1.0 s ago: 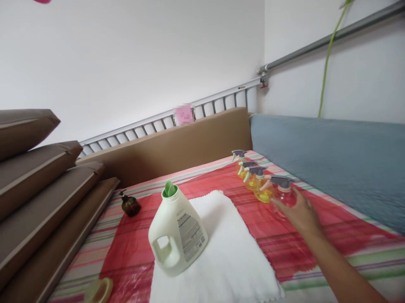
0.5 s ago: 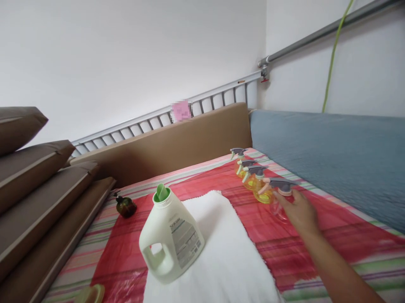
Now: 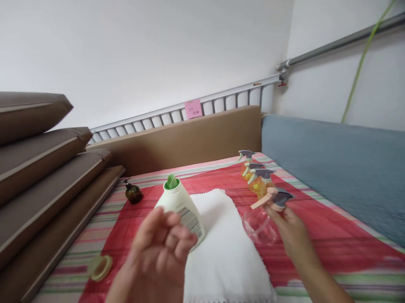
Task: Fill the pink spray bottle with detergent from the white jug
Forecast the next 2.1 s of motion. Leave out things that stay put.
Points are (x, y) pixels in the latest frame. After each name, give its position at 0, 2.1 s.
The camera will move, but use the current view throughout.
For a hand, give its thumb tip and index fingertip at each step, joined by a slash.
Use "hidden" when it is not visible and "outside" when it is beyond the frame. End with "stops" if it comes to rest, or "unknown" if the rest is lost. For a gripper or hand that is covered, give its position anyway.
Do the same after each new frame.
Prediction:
left hand: (146, 229)/(156, 212) (213, 247)/(209, 233)

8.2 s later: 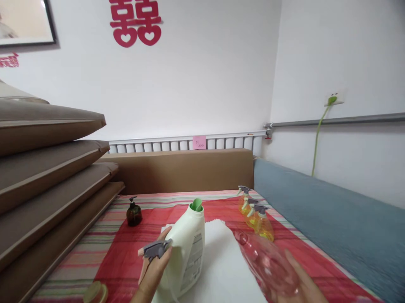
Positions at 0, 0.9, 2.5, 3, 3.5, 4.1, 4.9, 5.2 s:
pink spray bottle: (269, 265) (253, 212) (225, 195) (196, 196) (185, 196) (182, 197) (232, 267) outside
grey and pink spray head with tube: (155, 250) (179, 235) (179, 238) (158, 256) (150, 266) (148, 265) (102, 266) (86, 268)
white detergent jug: (185, 251) (201, 246) (200, 247) (185, 252) (175, 258) (172, 262) (174, 255) (174, 255)
left hand: (174, 246)/(173, 230) (193, 236)/(195, 228) (191, 239)/(191, 224) (173, 250)/(173, 234) (162, 260)/(163, 242) (158, 256)/(161, 242) (116, 243)/(129, 233) (100, 243)/(118, 227)
right hand: (276, 248)/(265, 243) (257, 200)/(251, 201) (222, 199)/(218, 178) (194, 202)/(188, 179) (182, 199)/(179, 177) (179, 200)/(176, 176) (244, 250)/(228, 255) (231, 286)/(219, 281)

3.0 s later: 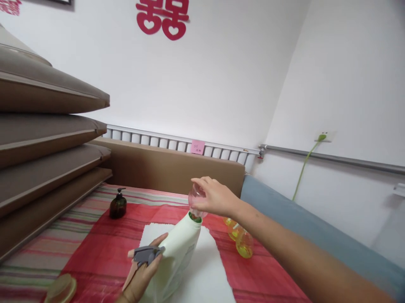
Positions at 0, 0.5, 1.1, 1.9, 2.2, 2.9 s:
pink spray bottle: (197, 199) (188, 198) (186, 198) (219, 276) outside outside
grey and pink spray head with tube: (146, 255) (135, 265) (133, 263) (86, 258) (71, 259) (132, 277)
white detergent jug: (177, 255) (165, 260) (161, 264) (167, 257) stops
left hand: (163, 251)/(163, 234) (150, 260)/(152, 241) (147, 256)/(150, 241) (106, 236)/(120, 226) (91, 233)/(112, 218) (154, 260)/(163, 253)
right hand: (195, 206)/(191, 181) (185, 201)/(184, 177) (183, 201)/(182, 176) (233, 261)/(216, 263) (216, 295)/(202, 288) (197, 287)/(187, 280)

